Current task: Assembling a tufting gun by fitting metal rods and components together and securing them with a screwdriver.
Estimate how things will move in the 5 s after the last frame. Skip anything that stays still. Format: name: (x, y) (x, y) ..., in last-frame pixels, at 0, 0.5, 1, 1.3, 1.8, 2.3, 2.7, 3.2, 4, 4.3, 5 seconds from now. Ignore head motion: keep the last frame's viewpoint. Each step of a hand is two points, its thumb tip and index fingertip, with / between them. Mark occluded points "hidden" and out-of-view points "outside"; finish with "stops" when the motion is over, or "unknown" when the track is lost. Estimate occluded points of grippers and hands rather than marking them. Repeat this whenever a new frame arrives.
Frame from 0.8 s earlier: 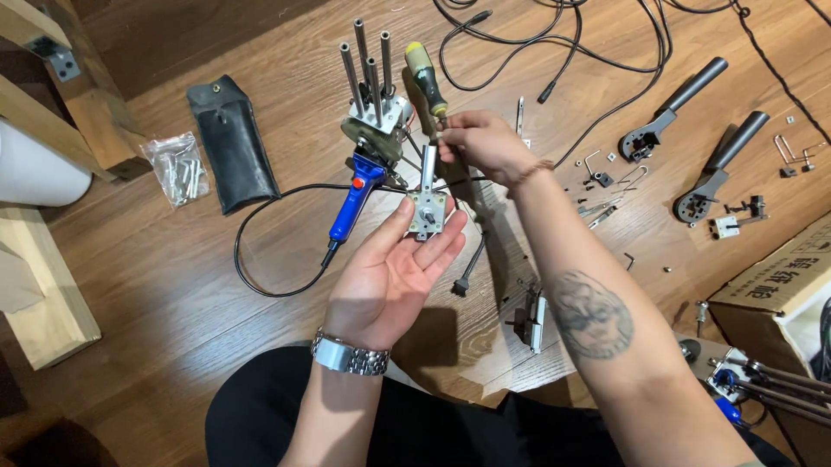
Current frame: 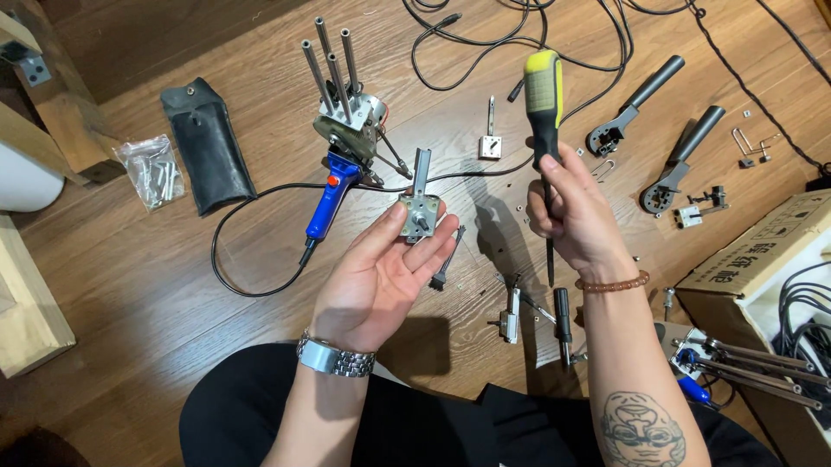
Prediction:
yellow and black screwdriver: (547, 169) (562, 180) (559, 183) (565, 186) (606, 205) (625, 212) (609, 208) (604, 206) (675, 210) (675, 209) (677, 216)
square metal plate with rod: (418, 210) (420, 211) (421, 211) (420, 210) (422, 211) (455, 219) (481, 233) (488, 235) (486, 210) (492, 206) (495, 205)
left hand: (400, 209)/(418, 205) (402, 208)/(420, 208) (403, 207)/(421, 210) (403, 209)/(419, 208) (406, 211)/(420, 205) (448, 218)/(453, 209) (485, 226)/(478, 225) (491, 228)/(484, 227) (480, 205)/(482, 202) (485, 205)/(483, 205) (491, 206)/(491, 196)
right hand: (546, 159)/(533, 143) (567, 156)/(556, 149) (561, 163)/(548, 158) (566, 164)/(554, 160) (594, 184)/(589, 194) (644, 194)/(629, 205) (628, 188)/(615, 204) (620, 187)/(608, 202) (716, 200)/(695, 204) (718, 201)/(696, 202) (713, 210)/(688, 211)

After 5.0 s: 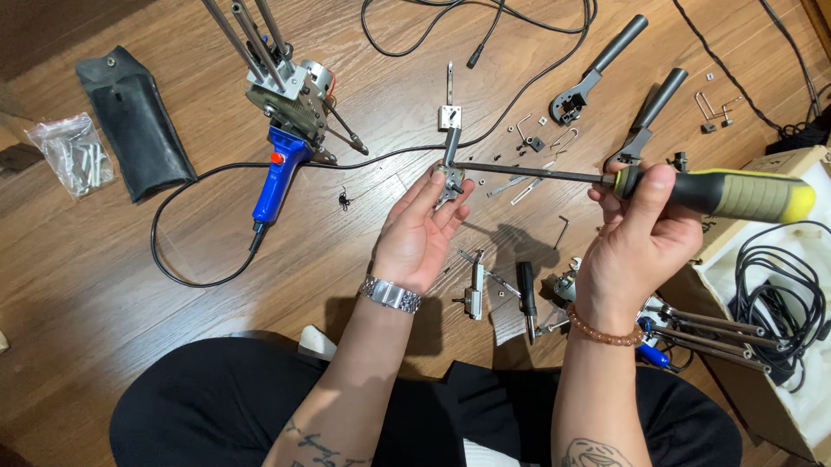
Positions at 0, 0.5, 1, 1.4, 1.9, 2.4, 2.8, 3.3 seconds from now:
yellow and black screwdriver: (628, 182) (583, 205) (571, 203) (560, 209) (543, 217) (539, 225) (531, 241) (527, 256)
square metal plate with rod: (448, 178) (427, 164) (412, 155) (396, 143) (378, 134) (375, 131) (381, 132) (392, 137)
left hand: (443, 178)/(444, 168) (422, 169)/(420, 155) (411, 163)/(408, 147) (397, 156)/(393, 136) (388, 147)/(382, 124) (385, 146)/(379, 119) (393, 150)/(387, 121) (400, 158)/(400, 128)
right hand: (664, 173)/(640, 176) (599, 217)/(652, 210) (649, 261)/(637, 201) (645, 233)/(642, 232) (598, 266)/(605, 222) (568, 282)/(603, 241) (569, 289)/(561, 262) (548, 313)/(554, 264)

